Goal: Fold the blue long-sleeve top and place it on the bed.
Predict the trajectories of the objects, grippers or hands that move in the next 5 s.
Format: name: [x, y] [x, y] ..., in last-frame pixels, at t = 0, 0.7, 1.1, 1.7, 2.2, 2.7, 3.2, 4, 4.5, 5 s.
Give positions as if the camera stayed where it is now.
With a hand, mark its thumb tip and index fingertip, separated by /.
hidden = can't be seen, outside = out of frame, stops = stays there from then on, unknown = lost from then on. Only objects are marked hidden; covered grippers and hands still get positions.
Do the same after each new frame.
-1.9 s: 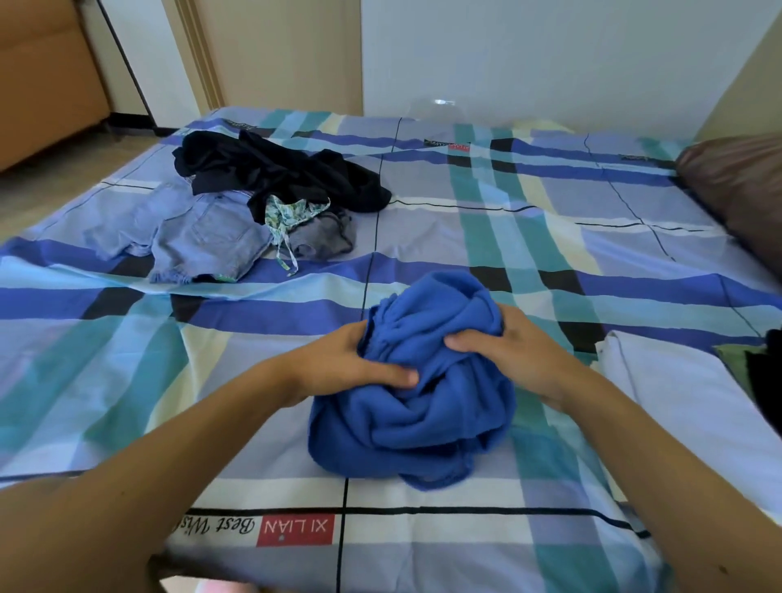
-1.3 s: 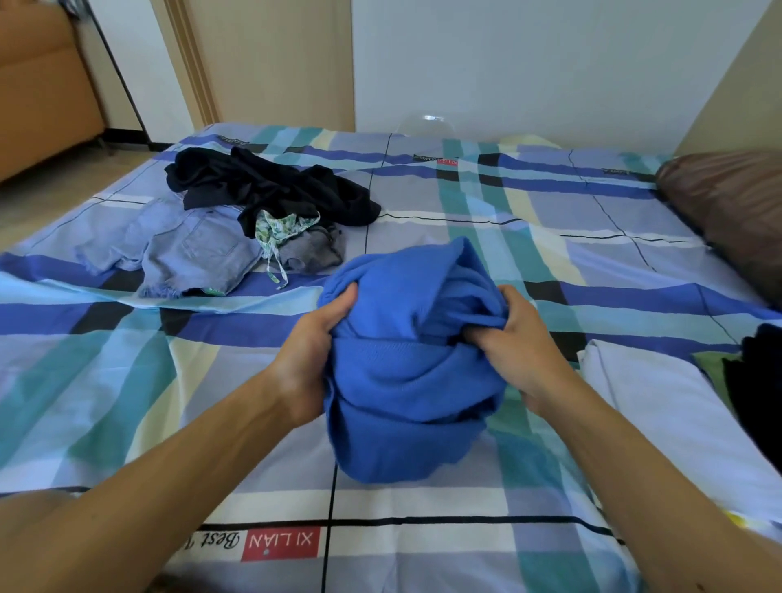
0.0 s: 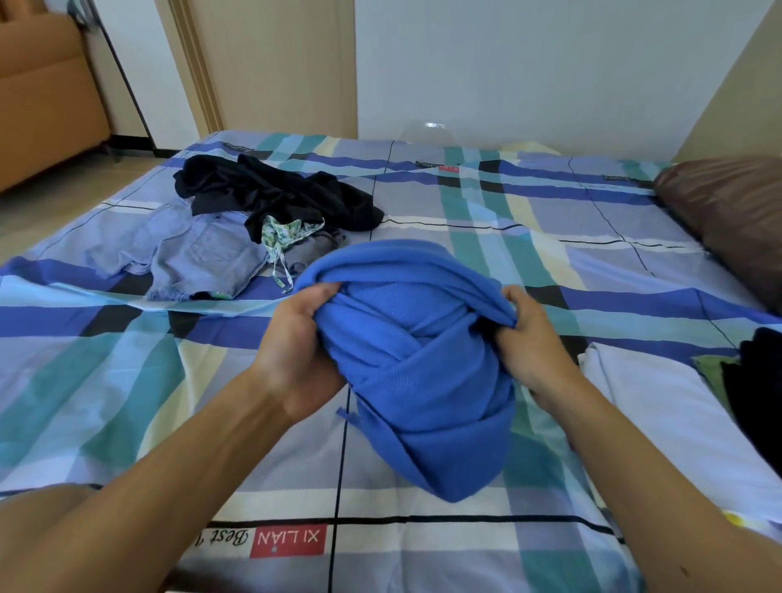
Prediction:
blue long-sleeve top: [415, 361] [526, 314] [429, 338] [407, 391] [405, 427] [366, 293] [404, 277] [417, 294] [395, 268] outside
left hand: [348, 282]/[388, 279] [443, 363]/[438, 359] [355, 285]/[364, 288] [285, 423]/[287, 410] [402, 404]/[357, 382] [288, 253]/[280, 256] [294, 180]/[301, 205] [301, 204]/[315, 217] [149, 106]/[161, 128] outside
right hand: [491, 326]/[482, 316] [538, 237]/[528, 245] [481, 349]/[524, 359] [536, 434]/[523, 422] [463, 409]/[474, 371] [481, 247]/[487, 204] [555, 256]/[543, 255] [539, 209]/[519, 200] [675, 156]/[662, 184] outside

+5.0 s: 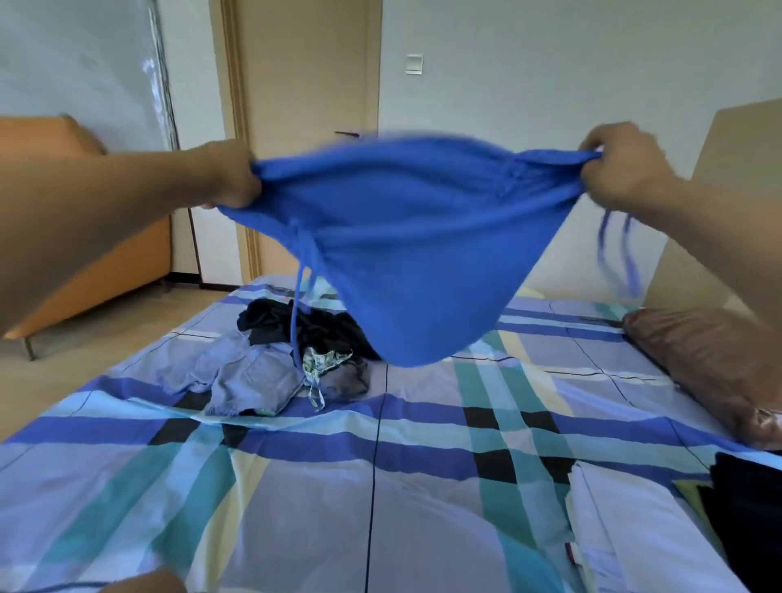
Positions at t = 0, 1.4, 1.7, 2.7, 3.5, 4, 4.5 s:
blue long-sleeve top: [409, 238] [388, 554] [400, 553] [412, 518] [421, 529] [417, 522] [412, 515]
left hand: [242, 186]/[240, 198] [364, 436]/[359, 452] [420, 473]/[426, 476] [409, 414]/[421, 403] [439, 476]/[409, 451] [387, 453]/[408, 444] [367, 456]/[369, 461]
right hand: [583, 186]/[567, 184] [436, 447]/[438, 436] [423, 431]/[451, 447] [471, 423]/[486, 429] [462, 433]/[454, 422] [477, 455]/[475, 451] [512, 450]/[495, 440]

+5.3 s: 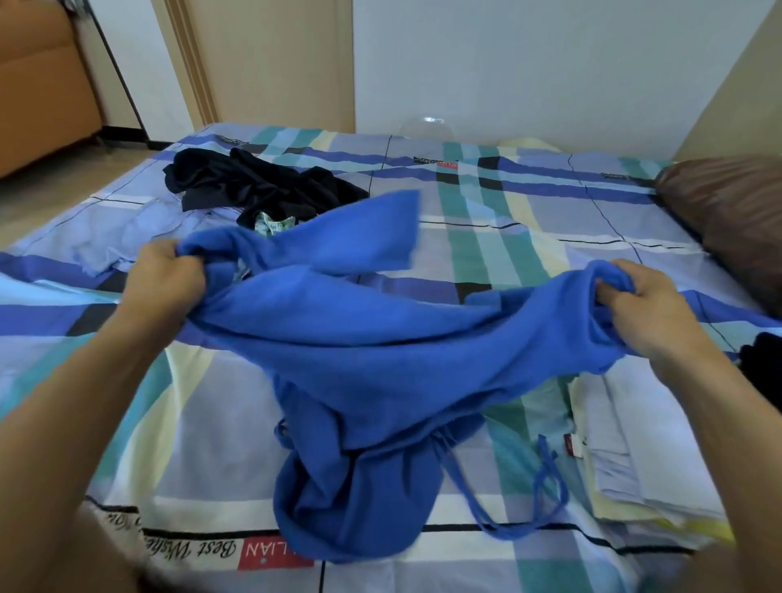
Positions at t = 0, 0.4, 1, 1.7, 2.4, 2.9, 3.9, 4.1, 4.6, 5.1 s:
blue long-sleeve top: [385, 367] [390, 417] [411, 452] [381, 293] [337, 331] [398, 375] [382, 393] [381, 398] [386, 412] [336, 360]
left hand: [201, 257]/[210, 268] [375, 351]/[377, 319] [401, 413]/[368, 400] [306, 25]/[285, 87] [348, 91]/[347, 108] [403, 322]/[371, 330] [368, 287]/[391, 310] [380, 284]/[392, 320] [412, 310]/[408, 339] [405, 371]/[420, 345]
right hand: [599, 293]/[594, 298] [516, 333]/[508, 331] [479, 431]/[473, 373] [507, 91]/[534, 127] [424, 176]/[399, 169] [474, 238]/[448, 241] [432, 357]/[420, 334] [405, 357]/[411, 345] [416, 355]/[419, 359] [488, 259]/[487, 259]

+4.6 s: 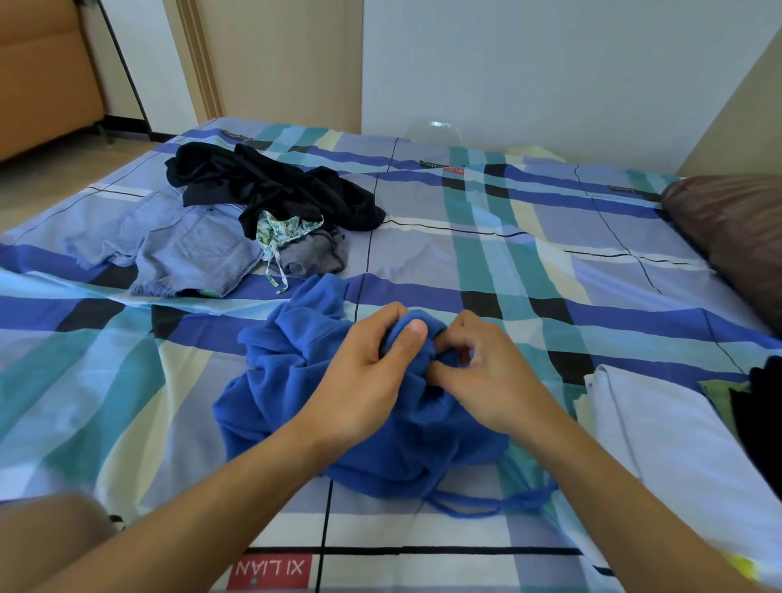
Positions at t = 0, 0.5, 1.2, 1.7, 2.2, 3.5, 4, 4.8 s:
blue long-sleeve top: [391, 428] [340, 370] [372, 392] [378, 429] [382, 430] [325, 215] [341, 236] [334, 270]
left hand: [422, 322]/[417, 352] [410, 383]/[427, 357] [318, 364]/[352, 354] [366, 347]/[338, 371] [353, 346]/[381, 351] outside outside outside
right hand: [422, 367]/[426, 372] [504, 272]/[503, 272] [633, 270]/[638, 281] [400, 393]/[408, 378] [403, 376]/[421, 358] outside outside [493, 106]/[510, 133]

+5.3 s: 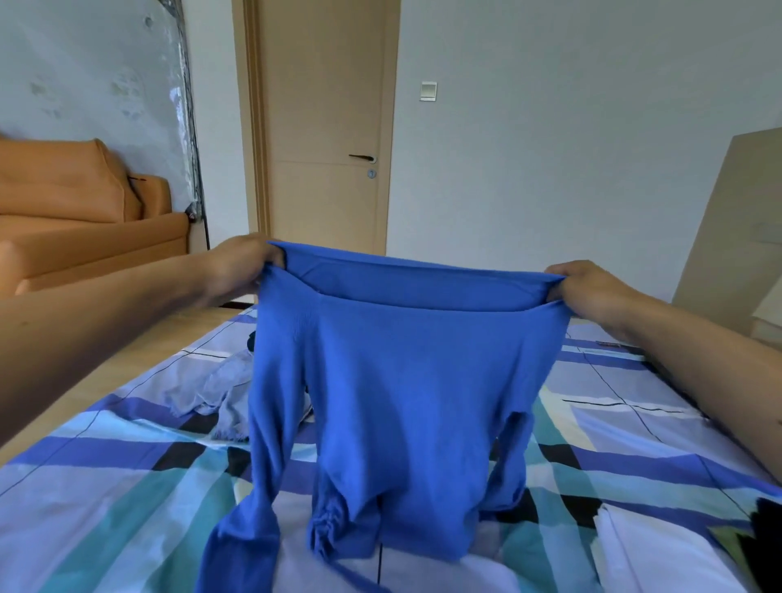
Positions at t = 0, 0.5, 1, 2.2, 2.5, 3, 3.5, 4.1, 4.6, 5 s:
blue long-sleeve top: [397, 397] [402, 409] [383, 306] [384, 556] [385, 554] [398, 549] [393, 542] [420, 504] outside outside
left hand: [277, 272]/[285, 277] [289, 279]/[264, 285] [169, 141]/[195, 156] [431, 470]/[432, 456] [460, 467]/[456, 445] [430, 429]/[413, 435] [437, 403]/[440, 404] [614, 545]/[614, 538] [757, 427]/[728, 443] unknown
right hand: [561, 303]/[546, 300] [552, 346]/[563, 307] [575, 174]/[588, 187] [523, 505]/[552, 497] [559, 493]/[582, 494] [577, 521]/[575, 503] [565, 506]/[567, 498] [658, 585]/outside [711, 399]/[692, 393] unknown

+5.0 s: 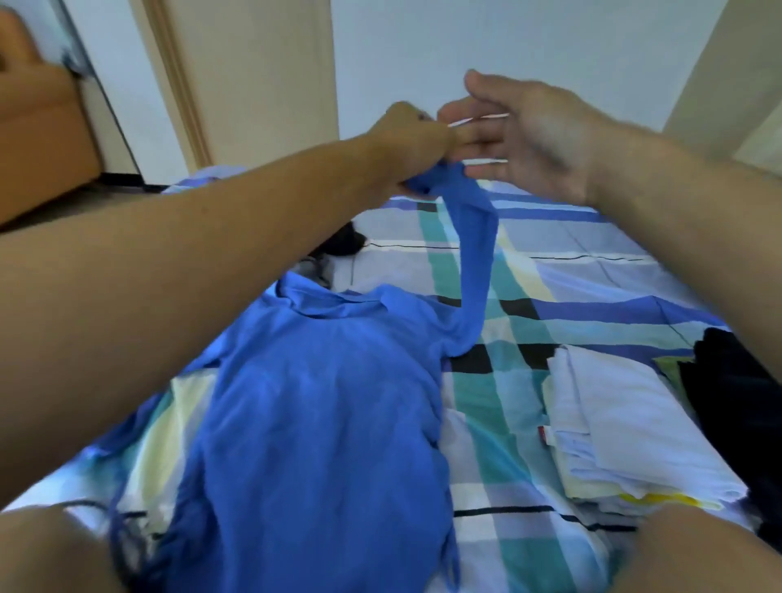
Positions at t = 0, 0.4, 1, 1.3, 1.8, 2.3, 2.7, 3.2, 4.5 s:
blue long-sleeve top: [339, 459] [327, 438] [327, 422] [312, 420] [297, 430] [290, 438] [275, 449] [289, 406] [339, 387]

